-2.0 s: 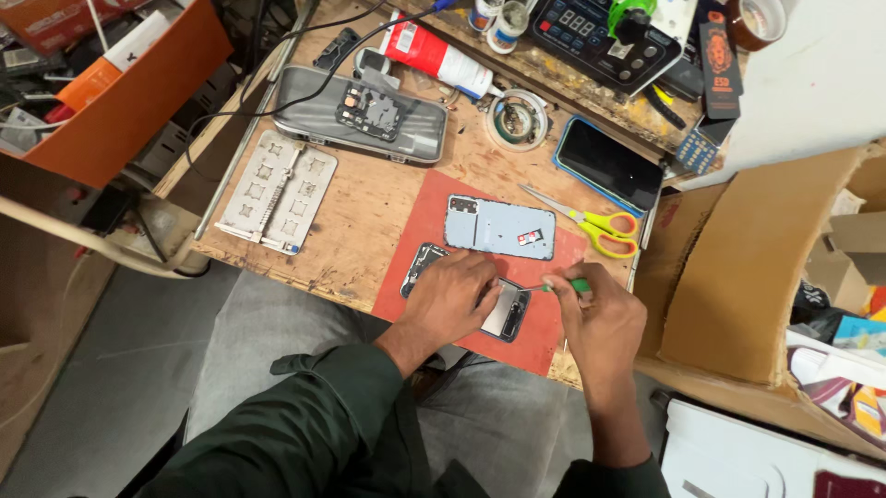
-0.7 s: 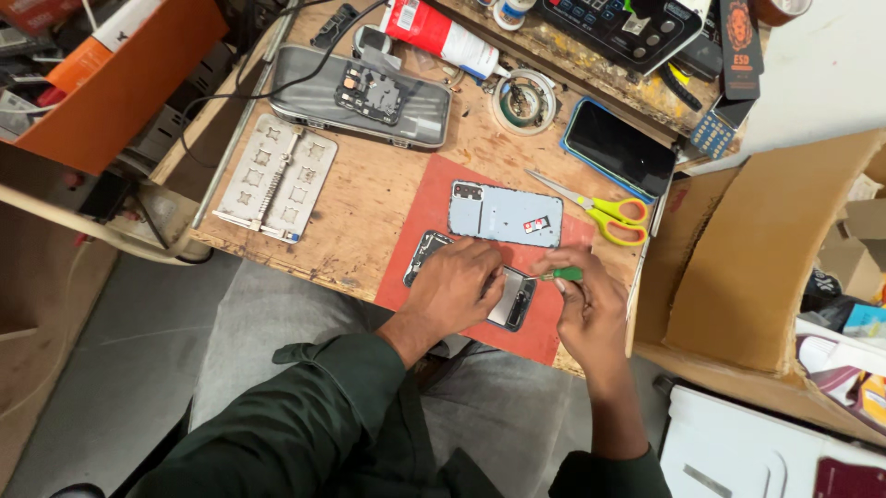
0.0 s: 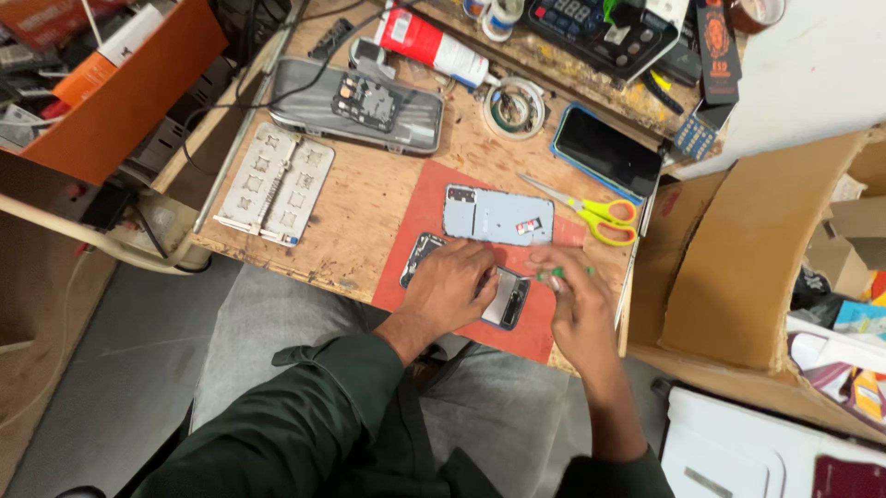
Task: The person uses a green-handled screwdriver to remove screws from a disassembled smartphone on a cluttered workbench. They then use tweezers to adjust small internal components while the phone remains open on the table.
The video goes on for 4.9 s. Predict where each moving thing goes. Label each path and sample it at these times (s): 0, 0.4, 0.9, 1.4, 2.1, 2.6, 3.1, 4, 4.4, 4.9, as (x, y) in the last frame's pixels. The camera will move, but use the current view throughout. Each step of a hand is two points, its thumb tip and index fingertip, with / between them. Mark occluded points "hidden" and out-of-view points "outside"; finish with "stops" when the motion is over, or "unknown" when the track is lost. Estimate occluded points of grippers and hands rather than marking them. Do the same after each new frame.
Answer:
green-handled screwdriver: (551, 274) (553, 269) (617, 279) (585, 258) (589, 274) (582, 278) (577, 277) (553, 276) (560, 279) (582, 287)
left hand: (493, 277)/(485, 271) (495, 280)/(488, 275) (497, 279)/(492, 272) (498, 281)/(489, 276) (502, 319)/(518, 295) (503, 318)/(508, 301) (507, 309)/(505, 297) (506, 305)/(505, 293) (505, 307)/(504, 295) (507, 300)/(506, 292)
right hand: (560, 276)/(539, 245) (541, 263)/(565, 216) (585, 300)/(578, 256) (554, 275)/(649, 240) (560, 272)/(644, 252) (550, 278)/(637, 256) (548, 278)/(628, 256) (560, 275)/(566, 256) (547, 269)/(576, 266) (557, 284)/(635, 252)

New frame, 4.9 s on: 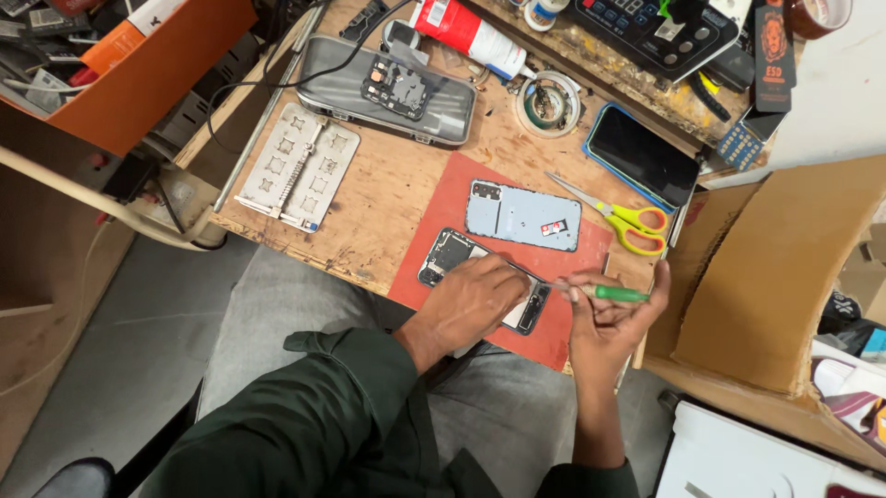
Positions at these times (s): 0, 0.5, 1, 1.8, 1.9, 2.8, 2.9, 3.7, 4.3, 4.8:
green-handled screwdriver: (601, 292) (621, 321) (606, 310) (612, 303) (609, 302) (585, 317) (586, 318) (575, 324) stops
left hand: (521, 299)/(521, 292) (543, 316)/(537, 307) (541, 312)/(536, 303) (552, 308)/(547, 297) (551, 310)/(547, 300) (517, 319)/(532, 319) (520, 317)/(534, 317) (503, 333)/(536, 321) (500, 334)/(537, 322) (505, 318)/(539, 308)
right hand: (575, 286)/(660, 259) (596, 312)/(686, 298) (593, 308)/(660, 284) (603, 303)/(664, 275) (600, 305)/(659, 276) (576, 322)/(623, 296) (573, 323)/(621, 296) (566, 327)/(605, 304) (565, 326)/(604, 303) (583, 321)/(594, 299)

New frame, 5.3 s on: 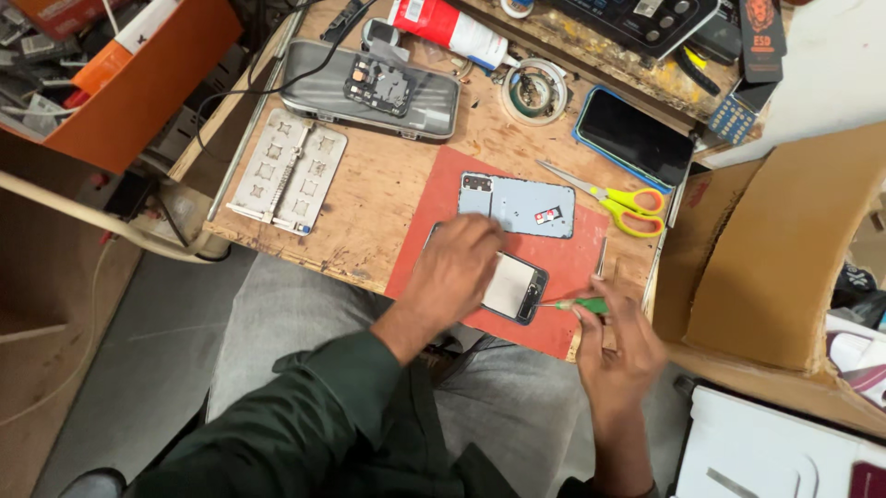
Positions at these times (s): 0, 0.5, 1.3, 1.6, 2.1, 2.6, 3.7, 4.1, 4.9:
green-handled screwdriver: (579, 304) (578, 309) (566, 309) (574, 303) (571, 308) (575, 302) (561, 303) (586, 312) (562, 337)
left hand: (490, 261)/(501, 244) (506, 246)/(507, 235) (547, 239)/(548, 231) (535, 221)/(527, 215) (482, 300)/(472, 295) (493, 329)/(483, 322) (499, 367)/(491, 354) (482, 359)/(478, 352) (501, 355)/(493, 348)
right hand: (583, 299)/(595, 274) (580, 307)/(606, 271) (571, 307)/(581, 286) (576, 308)/(581, 279) (555, 308)/(575, 309) (563, 302)/(590, 304) (557, 301)/(558, 264) (558, 307)/(654, 289) (532, 338)/(615, 301)

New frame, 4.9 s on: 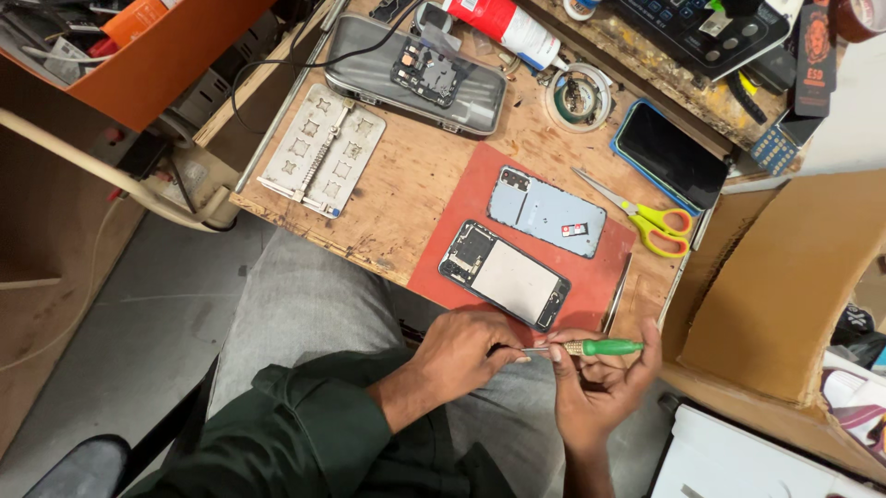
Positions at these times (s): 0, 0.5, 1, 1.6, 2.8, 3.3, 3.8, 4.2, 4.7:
green-handled screwdriver: (588, 347) (573, 347) (567, 346) (552, 337) (523, 282) (520, 288) (508, 278) (502, 264) (503, 285)
left hand: (523, 359)/(514, 351) (514, 359)/(506, 352) (508, 350)/(504, 341) (495, 333)/(491, 326) (477, 313)/(473, 276) (473, 312)/(475, 275) (469, 305)/(464, 267) (462, 300)/(461, 261) (520, 215)/(527, 206)
right hand: (557, 345)/(648, 318) (543, 352)/(609, 319) (542, 351)/(601, 318) (527, 340)/(582, 316) (503, 285)/(555, 260) (501, 288)/(551, 272) (498, 282)/(535, 253) (492, 259)/(511, 239) (516, 265)/(510, 247)

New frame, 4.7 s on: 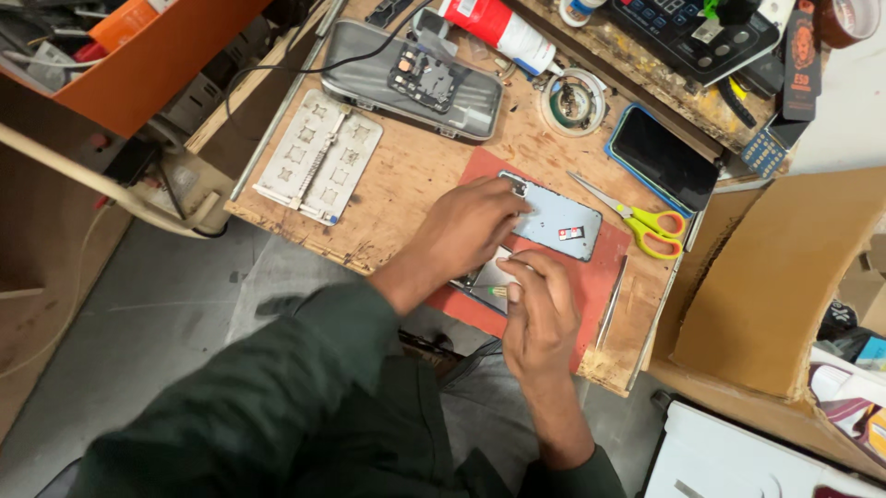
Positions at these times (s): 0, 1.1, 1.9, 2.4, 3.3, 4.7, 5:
green-handled screwdriver: (500, 292) (503, 273) (508, 272) (489, 284) (514, 282) (551, 262) (544, 253)
left hand: (515, 219)/(521, 210) (543, 195)/(536, 181) (452, 252)/(449, 237) (446, 255)/(448, 244) (446, 259)/(447, 249) stops
right hand: (513, 272)/(506, 254) (506, 281)/(500, 246) (486, 264)/(507, 225) (495, 283)/(482, 271) (486, 282)/(513, 268) (512, 259)/(592, 209) (515, 253)/(623, 220)

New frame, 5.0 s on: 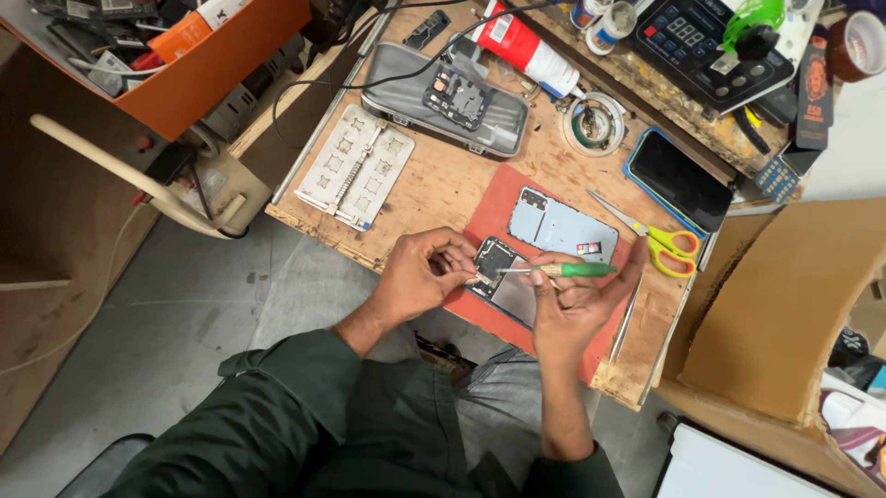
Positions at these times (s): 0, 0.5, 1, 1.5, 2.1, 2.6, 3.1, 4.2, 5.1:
green-handled screwdriver: (565, 270) (530, 259) (521, 259) (513, 265) (551, 265) (565, 268) (590, 280) (620, 298) (686, 333)
left hand: (472, 275)/(471, 256) (471, 271)/(468, 254) (471, 275)/(467, 257) (473, 278)/(472, 261) (507, 276)/(510, 255) (509, 278)/(510, 252) (529, 296)/(529, 277) (540, 311)/(532, 294) (607, 321)/(613, 298)
right hand: (537, 268)/(641, 242) (501, 264)/(573, 219) (502, 266)/(553, 221) (501, 274)/(534, 232) (534, 271)/(584, 233) (542, 272)/(606, 236) (563, 295)/(609, 241) (583, 299)/(682, 281) (652, 323)/(742, 329)

